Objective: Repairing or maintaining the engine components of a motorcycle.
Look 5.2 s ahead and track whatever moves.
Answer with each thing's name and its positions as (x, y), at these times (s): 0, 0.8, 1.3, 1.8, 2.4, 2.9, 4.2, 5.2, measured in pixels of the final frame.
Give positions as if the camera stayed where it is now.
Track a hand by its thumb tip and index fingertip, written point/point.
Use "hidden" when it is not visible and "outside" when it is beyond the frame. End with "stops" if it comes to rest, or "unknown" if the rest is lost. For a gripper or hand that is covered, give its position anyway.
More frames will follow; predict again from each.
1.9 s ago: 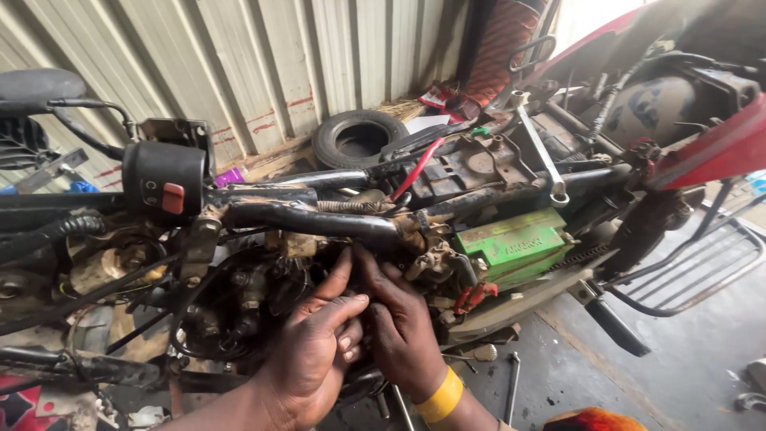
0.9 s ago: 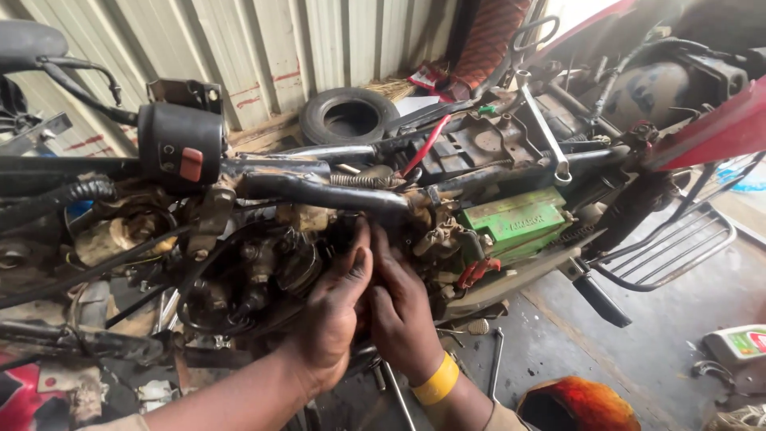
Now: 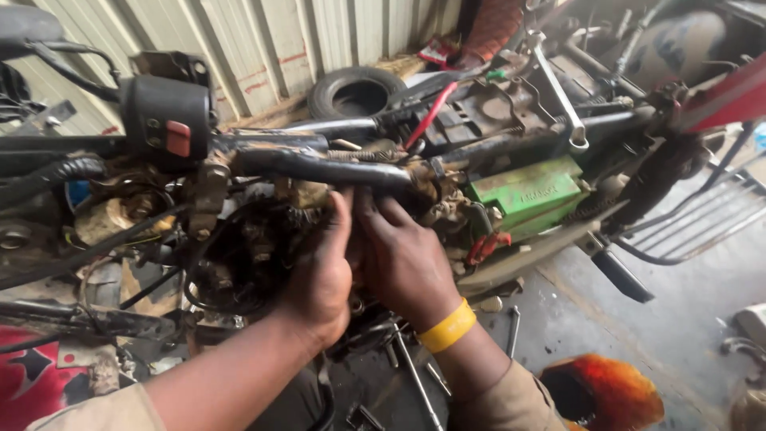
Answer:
left hand: (333, 206)/(368, 182) (392, 250)/(368, 206) (411, 255)/(341, 177) (413, 247)/(378, 186) (397, 252)/(329, 188) (206, 220)/(197, 193) (180, 249)/(195, 232) (450, 238)/(427, 184)
right hand: (355, 251)/(354, 192) (410, 278)/(399, 267) (407, 287)/(399, 269) (409, 289)/(403, 273) (409, 291)/(389, 267) (397, 288)/(379, 271) (394, 179)/(371, 173) (431, 246)/(464, 201)

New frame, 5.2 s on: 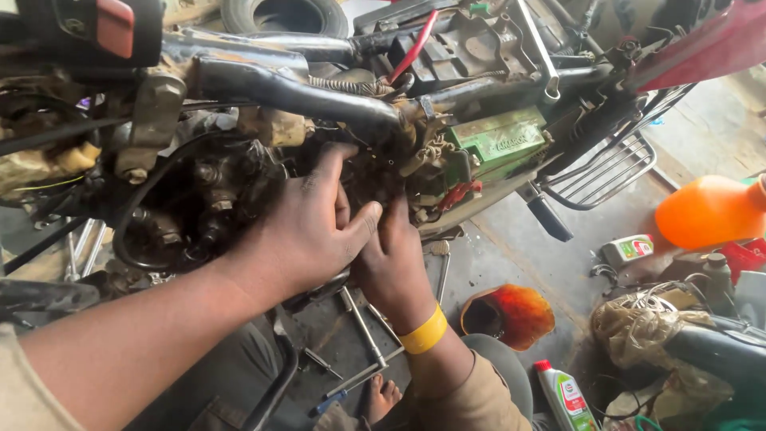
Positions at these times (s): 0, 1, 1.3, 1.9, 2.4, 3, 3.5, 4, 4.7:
left hand: (372, 212)/(350, 149) (370, 204)/(352, 144) (372, 208)/(363, 157) (371, 205)/(350, 162) (381, 203)/(379, 170) (383, 214)/(380, 168) (374, 219)/(379, 173) (377, 221)/(381, 174) (372, 200)/(376, 185)
right hand: (354, 218)/(392, 170) (362, 216)/(380, 159) (370, 218)/(368, 172) (344, 228)/(364, 187) (349, 227)/(361, 189) (385, 238)/(388, 202) (387, 276)/(380, 265) (388, 258)/(379, 255) (394, 238)/(381, 254)

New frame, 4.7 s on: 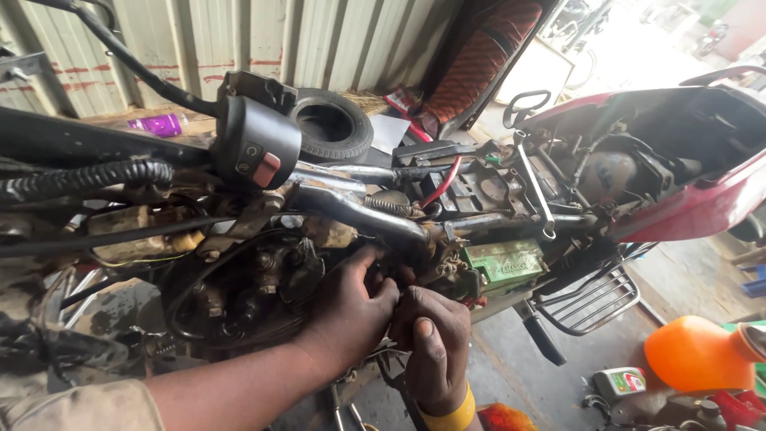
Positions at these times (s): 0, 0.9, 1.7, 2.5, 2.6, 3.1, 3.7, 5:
left hand: (394, 284)/(397, 271) (388, 292)/(382, 267) (391, 298)/(386, 263) (379, 294)/(375, 257) (374, 296)/(371, 256) (375, 295)/(369, 265) (368, 309)/(354, 283) (405, 303)/(409, 255)
right hand: (427, 321)/(403, 333) (414, 318)/(405, 323) (405, 325)/(396, 313) (393, 287)/(387, 286) (397, 297)/(389, 291) (482, 318)/(446, 315) (385, 303)/(398, 282) (422, 254)/(430, 252)

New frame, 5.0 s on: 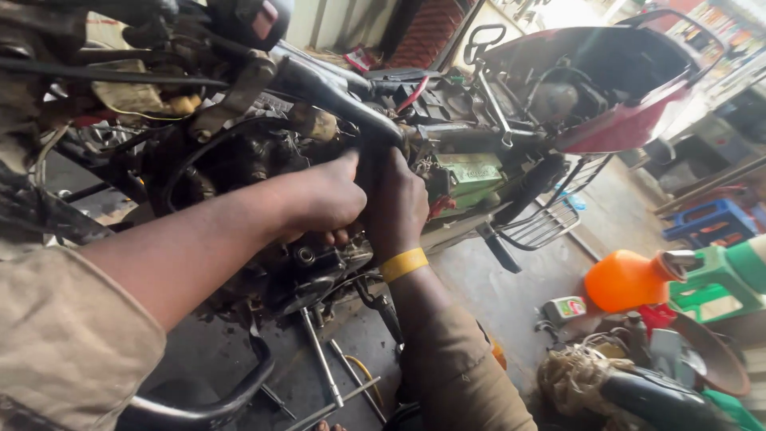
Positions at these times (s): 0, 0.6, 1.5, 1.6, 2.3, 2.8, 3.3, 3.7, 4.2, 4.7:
left hand: (353, 205)/(360, 165) (362, 178)/(364, 174) (365, 166)/(374, 154) (363, 170)/(375, 149) (349, 164)/(366, 153) (342, 169)/(355, 149) (349, 191)/(339, 173) (348, 287)/(353, 277) (335, 288)/(349, 285) (335, 284)/(352, 275)
right hand: (374, 165)/(382, 163) (377, 168)/(383, 157) (361, 174)/(362, 149) (358, 176)/(352, 151) (368, 190)/(380, 147) (350, 185)/(370, 139) (366, 144)/(411, 71) (382, 126)/(384, 69) stops

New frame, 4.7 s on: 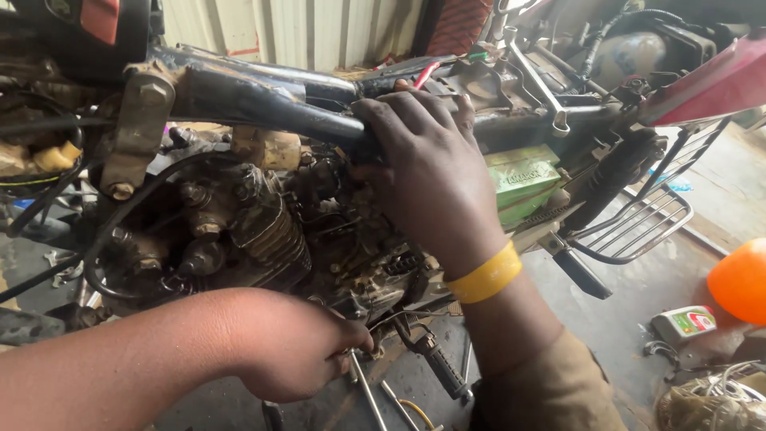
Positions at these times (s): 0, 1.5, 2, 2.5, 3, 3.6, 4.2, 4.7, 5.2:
left hand: (337, 367)/(364, 345) (342, 373)/(365, 350) (338, 370)/(362, 346) (337, 368)/(362, 346) (341, 347)/(356, 322) (337, 276)/(327, 198) (339, 286)/(354, 222) (322, 294)/(324, 219) (323, 307)/(315, 214)
right hand: (364, 171)/(361, 101) (363, 175)/(366, 99) (367, 168)/(368, 100) (361, 166)/(366, 101) (390, 161)/(368, 97) (360, 281)/(381, 243) (347, 270)/(356, 232) (339, 269)/(343, 218) (353, 254)/(347, 243)

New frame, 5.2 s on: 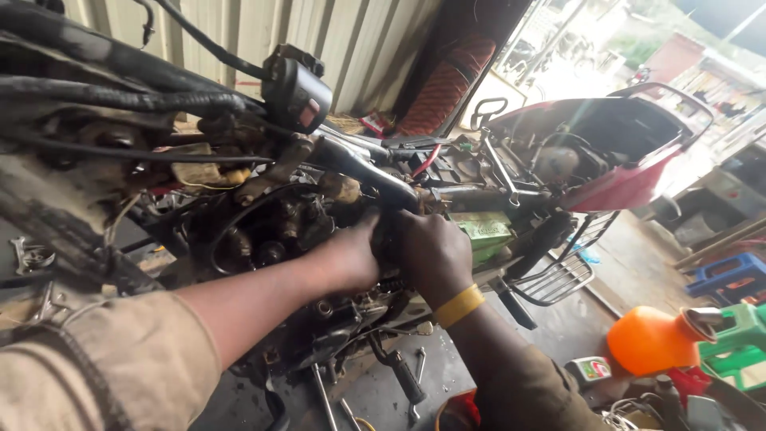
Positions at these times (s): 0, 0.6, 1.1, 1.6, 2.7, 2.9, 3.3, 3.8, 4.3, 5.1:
left hand: (365, 274)/(366, 207) (395, 251)/(367, 208) (399, 249)/(379, 198) (402, 242)/(413, 222) (393, 232)/(407, 223) (395, 230)/(407, 214) (392, 234)/(412, 226) (390, 227)/(406, 223) (386, 227)/(398, 210) (387, 224)/(395, 209)
right hand: (399, 235)/(395, 228) (402, 226)/(403, 219) (405, 222)/(410, 217) (408, 218)/(418, 215) (410, 211)/(418, 200) (407, 212)/(414, 206) (408, 221)/(413, 203) (410, 208)/(420, 198) (405, 215)/(413, 199) (405, 208)/(416, 202)

